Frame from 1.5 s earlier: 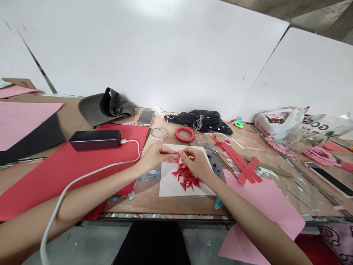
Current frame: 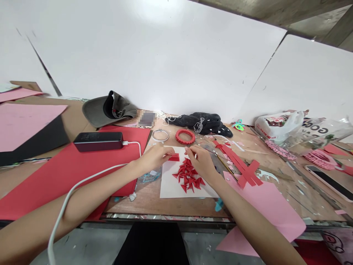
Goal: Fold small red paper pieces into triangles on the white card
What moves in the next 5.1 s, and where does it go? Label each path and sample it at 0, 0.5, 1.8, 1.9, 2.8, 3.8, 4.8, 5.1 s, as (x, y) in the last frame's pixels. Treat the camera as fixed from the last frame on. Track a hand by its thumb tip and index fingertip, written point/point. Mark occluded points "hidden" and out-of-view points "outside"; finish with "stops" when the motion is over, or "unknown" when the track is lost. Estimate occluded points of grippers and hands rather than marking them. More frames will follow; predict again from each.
left hand: (172, 156)/(175, 158) (175, 153)/(177, 150) (178, 158)/(180, 158) (178, 159)/(180, 159) (177, 153)/(180, 153) (180, 158)/(182, 151) (179, 156)/(182, 157) (179, 155)/(181, 157)
right hand: (188, 149)/(188, 158) (181, 157)/(179, 154) (180, 158)/(179, 157) (179, 158)/(179, 157) (185, 157)/(177, 156) (182, 156)/(178, 155) (185, 156)/(180, 154) (186, 156)/(179, 157)

